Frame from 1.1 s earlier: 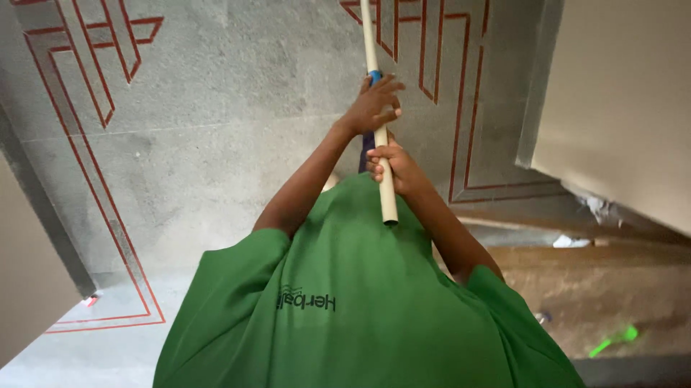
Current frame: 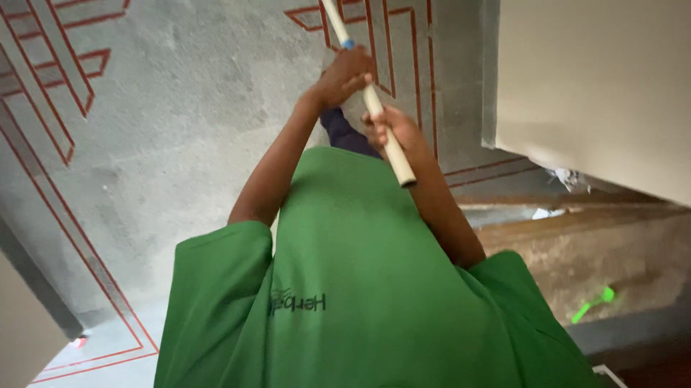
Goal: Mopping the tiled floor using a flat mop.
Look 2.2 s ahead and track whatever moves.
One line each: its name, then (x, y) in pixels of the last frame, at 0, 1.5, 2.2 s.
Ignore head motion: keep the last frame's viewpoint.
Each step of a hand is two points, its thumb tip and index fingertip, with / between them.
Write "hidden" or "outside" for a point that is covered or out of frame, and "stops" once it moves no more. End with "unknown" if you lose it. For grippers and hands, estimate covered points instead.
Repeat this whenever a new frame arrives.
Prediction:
flat mop with cream and blue handle: (349, 46) (494, 109) (527, 35)
left hand: (370, 75)/(367, 80) (488, 112)/(487, 103) (494, 46)/(503, 37)
right hand: (376, 115)/(368, 108) (515, 182)/(518, 174) (591, 82)/(580, 61)

